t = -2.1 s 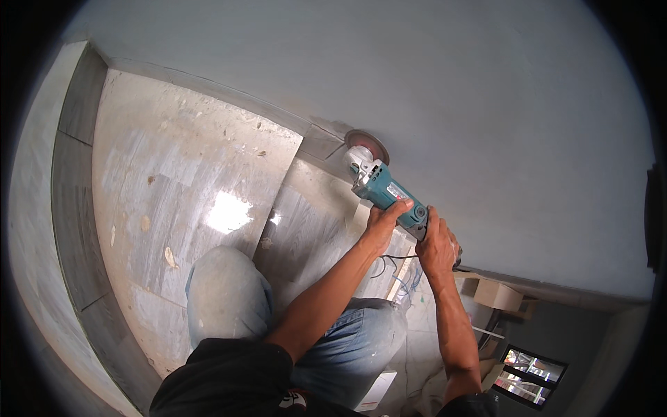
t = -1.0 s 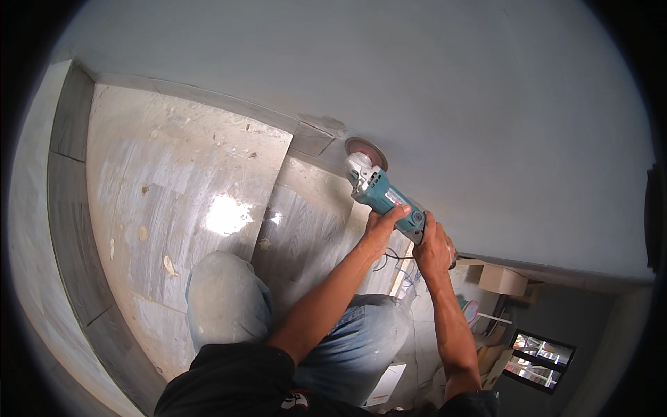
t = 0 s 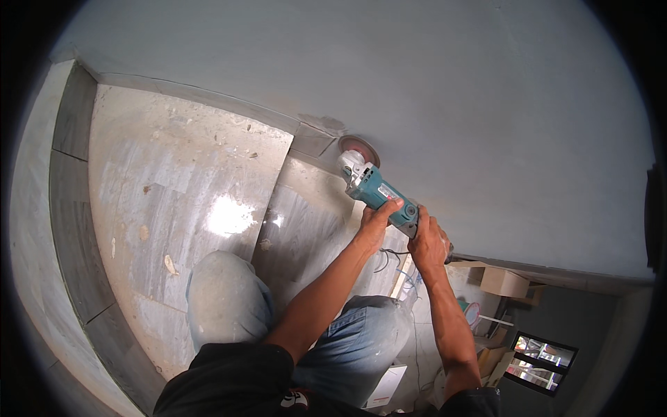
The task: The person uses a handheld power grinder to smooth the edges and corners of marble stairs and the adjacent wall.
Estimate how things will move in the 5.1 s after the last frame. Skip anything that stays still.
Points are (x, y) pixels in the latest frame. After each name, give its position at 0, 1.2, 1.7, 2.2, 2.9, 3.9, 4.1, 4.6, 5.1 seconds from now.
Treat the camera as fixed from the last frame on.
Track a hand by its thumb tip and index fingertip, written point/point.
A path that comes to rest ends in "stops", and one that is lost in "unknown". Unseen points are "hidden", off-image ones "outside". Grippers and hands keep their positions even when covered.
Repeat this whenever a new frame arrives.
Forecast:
teal angle grinder: (379, 193) (379, 195) (379, 197) (385, 204) (394, 197) (401, 189) (398, 190) (384, 192) (371, 194)
left hand: (398, 203)/(394, 197) (397, 203)/(394, 200) (397, 205)/(393, 199) (405, 212)/(401, 210) (414, 206)/(414, 202) (409, 204)/(423, 196) (407, 203)/(420, 196) (385, 200)/(411, 192) (361, 198)/(403, 188)
right hand: (418, 234)/(423, 208) (417, 233)/(420, 208) (419, 234)/(421, 209) (423, 241)/(426, 215) (440, 242)/(444, 208) (465, 249)/(458, 203) (465, 250)/(454, 205) (468, 251)/(442, 202) (464, 249)/(433, 198)

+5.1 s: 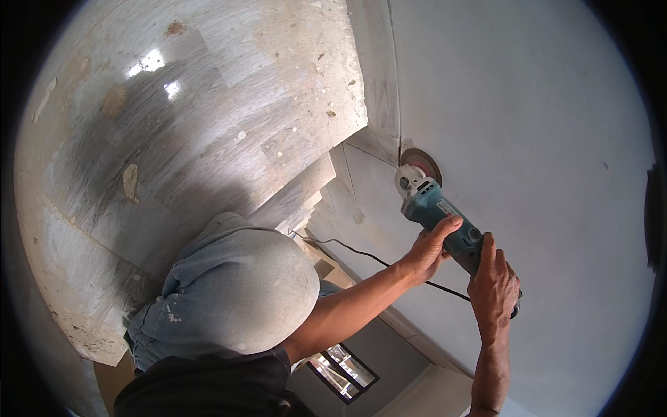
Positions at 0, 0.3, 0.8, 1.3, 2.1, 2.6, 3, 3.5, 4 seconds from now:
teal angle grinder: (438, 213) (440, 212) (442, 209) (442, 218) (439, 214) (437, 215) (432, 206) (420, 203) (414, 199)
left hand: (457, 218)/(460, 220) (459, 216)/(462, 220) (460, 210)/(465, 217) (463, 224)/(468, 231) (462, 221)/(464, 224) (460, 235)/(450, 231) (457, 228)/(442, 216) (445, 222)/(429, 212) (440, 223)/(430, 212)
right hand: (485, 270)/(492, 237) (490, 266)/(496, 236) (497, 262)/(500, 232) (495, 275)/(500, 246) (489, 276)/(496, 242) (447, 269)/(470, 245) (431, 254)/(457, 232) (410, 249)/(437, 224) (387, 240)/(408, 212)

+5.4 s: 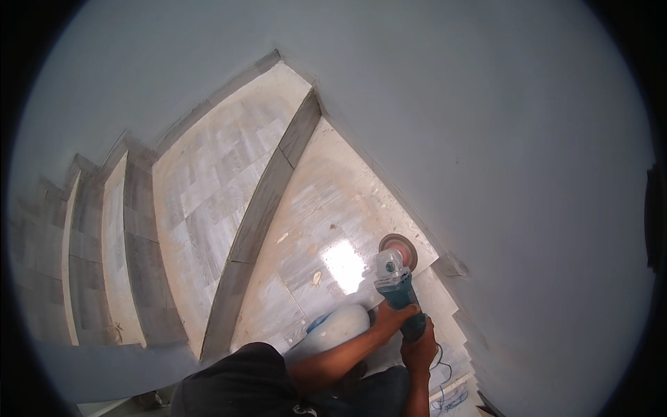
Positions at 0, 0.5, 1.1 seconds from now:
teal angle grinder: (400, 294) (401, 295) (553, 267)
left hand: (417, 306)/(411, 300) (428, 308)/(418, 304) (601, 287)/(569, 287)
right hand: (408, 335)/(426, 315) (426, 365)/(455, 323) outside/(515, 402)

